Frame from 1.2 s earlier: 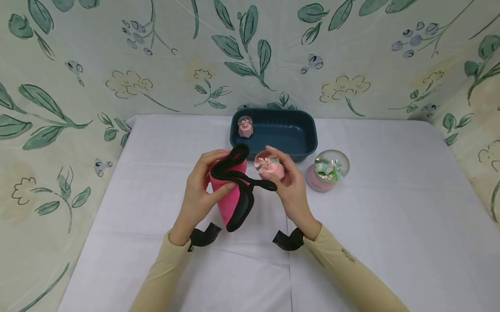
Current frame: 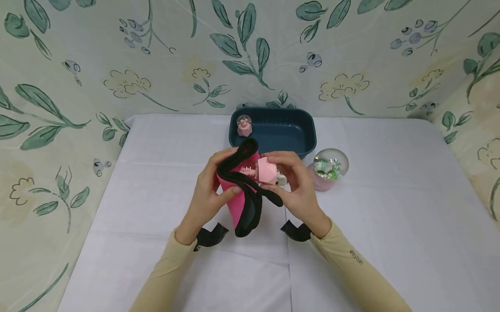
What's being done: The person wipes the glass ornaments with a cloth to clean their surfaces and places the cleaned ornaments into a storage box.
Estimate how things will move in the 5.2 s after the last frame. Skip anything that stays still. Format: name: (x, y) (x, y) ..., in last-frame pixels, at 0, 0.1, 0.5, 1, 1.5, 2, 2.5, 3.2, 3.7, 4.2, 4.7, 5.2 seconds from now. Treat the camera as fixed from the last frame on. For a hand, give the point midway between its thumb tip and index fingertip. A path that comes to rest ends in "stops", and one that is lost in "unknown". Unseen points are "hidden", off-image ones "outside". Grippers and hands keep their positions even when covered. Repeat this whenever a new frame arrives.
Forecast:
pink and black cleaning cloth: (242, 186) (244, 186) (249, 187) (247, 183) (254, 194) (251, 192) (256, 193) (253, 194) (249, 190) (254, 194) (249, 190) (253, 197)
small snow globe with pink base: (259, 171) (260, 172) (264, 176) (263, 172) (269, 180) (268, 179) (272, 179) (271, 181) (266, 177) (271, 184) (267, 180) (271, 185)
left hand: (242, 169) (244, 170) (253, 177) (250, 173) (258, 184) (254, 176) (259, 181) (259, 184) (250, 174) (259, 185) (252, 177) (259, 185)
right hand: (271, 173) (271, 175) (276, 176) (274, 177) (281, 181) (280, 183) (282, 180) (281, 183) (276, 183) (283, 182) (280, 188) (281, 189)

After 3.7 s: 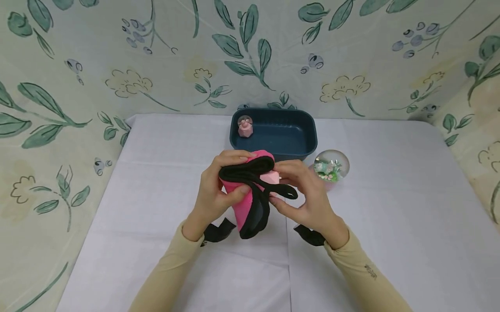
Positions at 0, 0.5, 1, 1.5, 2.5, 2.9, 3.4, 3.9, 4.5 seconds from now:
small snow globe with pink base: (267, 178) (273, 184) (268, 181) (273, 186) (276, 187) (270, 180) (275, 182) (278, 175) (286, 176)
left hand: (252, 174) (261, 185) (254, 178) (260, 186) (263, 187) (254, 179) (248, 180) (241, 173) (243, 173)
right hand: (278, 184) (284, 183) (281, 189) (282, 190) (285, 183) (277, 184) (288, 181) (290, 180) (289, 175)

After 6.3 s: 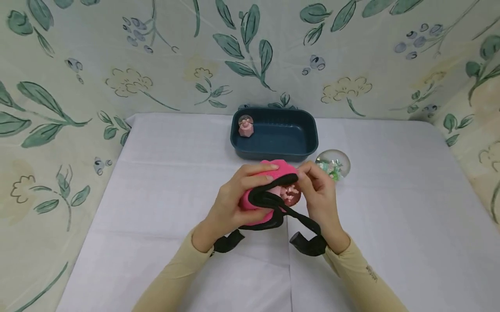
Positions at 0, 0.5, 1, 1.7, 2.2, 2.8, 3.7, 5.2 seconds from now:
pink and black cleaning cloth: (266, 194) (259, 193) (259, 191) (260, 193) (260, 192) (255, 189) (252, 189) (258, 189)
small snow globe with pink base: (284, 192) (277, 183) (278, 184) (277, 185) (278, 183) (273, 178) (273, 181) (277, 183)
left hand: (270, 189) (266, 180) (265, 180) (267, 188) (265, 184) (260, 177) (256, 179) (263, 186)
right hand: (295, 177) (288, 187) (287, 178) (285, 184) (287, 185) (281, 177) (279, 183) (282, 176)

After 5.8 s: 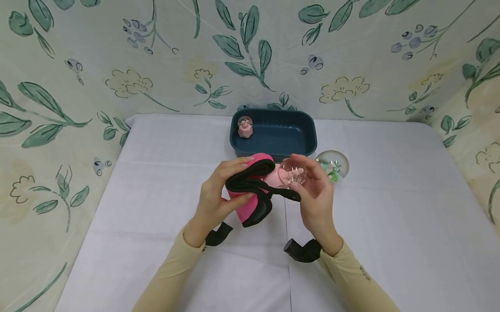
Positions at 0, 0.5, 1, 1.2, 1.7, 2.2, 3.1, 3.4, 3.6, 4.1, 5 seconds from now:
pink and black cleaning cloth: (251, 187) (246, 189) (241, 188) (239, 188) (237, 189) (236, 190) (239, 192) (239, 193) (239, 193) (240, 192) (242, 190)
small snow globe with pink base: (285, 175) (287, 170) (286, 151) (283, 143) (275, 125) (268, 119) (264, 123) (262, 125) stops
left hand: (255, 181) (249, 178) (243, 176) (242, 175) (239, 176) (239, 178) stops
right hand: (296, 168) (299, 162) (293, 143) (290, 134) (282, 114) (274, 107) (268, 113) (266, 116) (265, 118) (265, 119) (272, 109)

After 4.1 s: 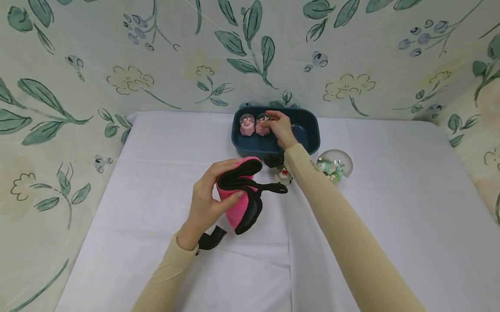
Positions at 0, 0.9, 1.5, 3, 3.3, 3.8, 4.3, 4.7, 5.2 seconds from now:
pink and black cleaning cloth: (241, 192) (244, 190) hidden (245, 191) (245, 191) (243, 189) (245, 190) (250, 190) (257, 191)
right hand: (267, 117) (275, 107) (289, 104) (290, 169) (288, 171) (287, 169) (296, 167) (293, 168) (287, 175)

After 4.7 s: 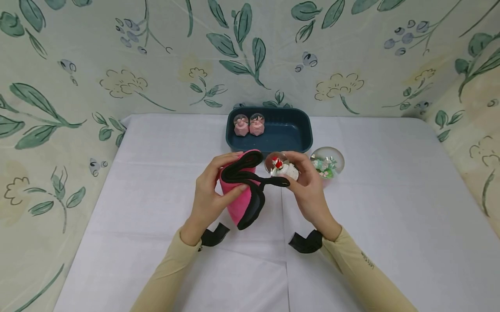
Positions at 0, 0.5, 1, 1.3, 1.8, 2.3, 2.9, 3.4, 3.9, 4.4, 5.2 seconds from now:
pink and black cleaning cloth: (243, 187) (250, 187) (253, 191) (251, 190) (251, 192) (250, 189) (254, 188) (253, 194) stops
Santa snow globe with white base: (282, 167) (272, 172) (269, 175) (266, 176) (269, 181) (268, 180) (271, 180) (271, 183) stops
left hand: (246, 171) (252, 171) (259, 173) (257, 175) (260, 186) (258, 182) (261, 185) (261, 188) (262, 186) (262, 187) (258, 188)
right hand: (285, 164) (279, 172) (281, 175) (281, 178) (277, 183) (278, 187) (279, 181) (280, 187) (280, 183) (278, 183) (277, 191)

